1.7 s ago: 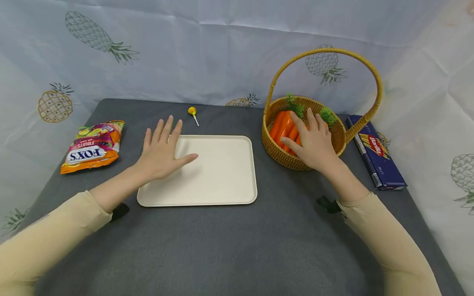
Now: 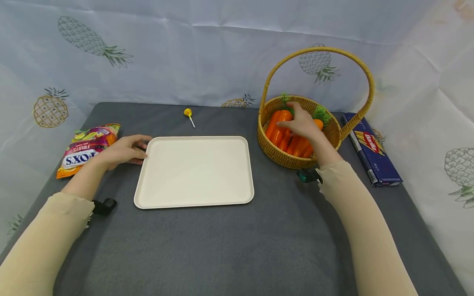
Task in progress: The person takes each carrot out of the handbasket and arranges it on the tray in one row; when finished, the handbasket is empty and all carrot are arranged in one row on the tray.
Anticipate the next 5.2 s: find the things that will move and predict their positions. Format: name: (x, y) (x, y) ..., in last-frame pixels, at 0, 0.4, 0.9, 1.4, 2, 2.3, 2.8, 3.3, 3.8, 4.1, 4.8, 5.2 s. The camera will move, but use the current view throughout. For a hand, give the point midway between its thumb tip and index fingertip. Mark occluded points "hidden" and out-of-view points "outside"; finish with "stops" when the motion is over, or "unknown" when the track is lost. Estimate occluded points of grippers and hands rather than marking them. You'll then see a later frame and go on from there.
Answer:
orange toy carrot: (281, 127) (280, 127) (280, 127) (281, 127) (281, 126) (283, 124) (284, 117) (273, 121) (250, 132) (241, 137) (214, 153) (202, 155)
right hand: (283, 112) (280, 114) (283, 112) (281, 111) (281, 112) (284, 108) (287, 97) (277, 100) (253, 112) (242, 117) (212, 132) (200, 136)

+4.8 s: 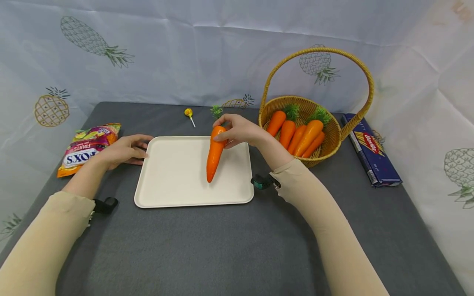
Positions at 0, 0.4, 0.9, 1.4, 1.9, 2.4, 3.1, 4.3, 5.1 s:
orange toy carrot: (215, 152) (202, 155) (188, 159) (171, 160) (161, 163) (159, 164) (154, 164) (159, 165) (159, 165)
right hand: (213, 132) (201, 136) (186, 140) (167, 141) (157, 143) (156, 144) (158, 146) (167, 131) (195, 96)

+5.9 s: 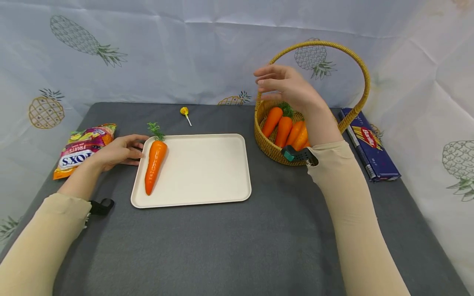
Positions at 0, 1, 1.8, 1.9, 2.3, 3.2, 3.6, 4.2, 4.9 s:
light orange toy carrot: (302, 136) (302, 136) (302, 136) (302, 136) (306, 133) (305, 134) (304, 134) (304, 132) (299, 122)
right hand: (258, 76) (306, 89) (309, 103) (310, 105) (308, 109) (303, 115) (304, 116) (303, 113) (303, 102)

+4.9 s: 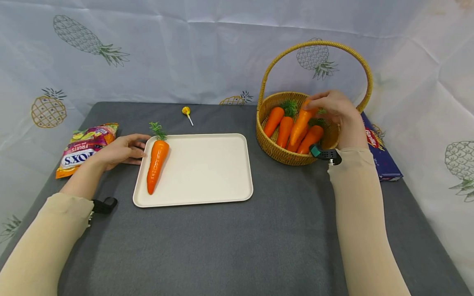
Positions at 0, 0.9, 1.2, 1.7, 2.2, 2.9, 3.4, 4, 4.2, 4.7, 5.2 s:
light orange toy carrot: (301, 122) (287, 117) (279, 118) (260, 127) (238, 134) (215, 146) (203, 153) (185, 160) (182, 160) (172, 164) (169, 166)
right hand: (305, 102) (292, 94) (284, 95) (261, 103) (237, 111) (213, 124) (200, 132) (182, 138) (179, 139) (169, 143) (166, 145)

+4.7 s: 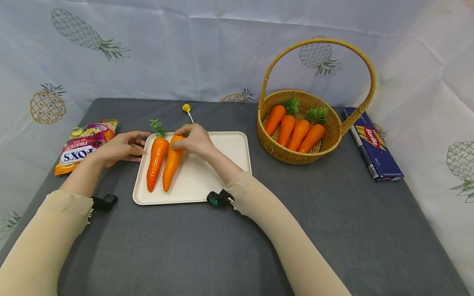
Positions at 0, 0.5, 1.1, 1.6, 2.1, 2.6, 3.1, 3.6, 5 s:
right hand: (170, 141) (166, 143) (165, 144) (168, 143) (172, 137) (179, 120) (202, 92) (245, 70) (282, 87)

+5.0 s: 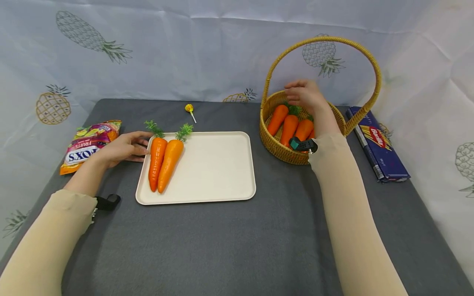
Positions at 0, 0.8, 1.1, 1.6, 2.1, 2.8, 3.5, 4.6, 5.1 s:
orange toy carrot: (278, 118) (278, 118) (277, 120) (276, 121) (277, 122) (277, 124) (279, 121) (282, 108) (275, 108)
right hand: (285, 86) (282, 99) (280, 105) (277, 108) (275, 109) (274, 111) (275, 107) (282, 89) (275, 86)

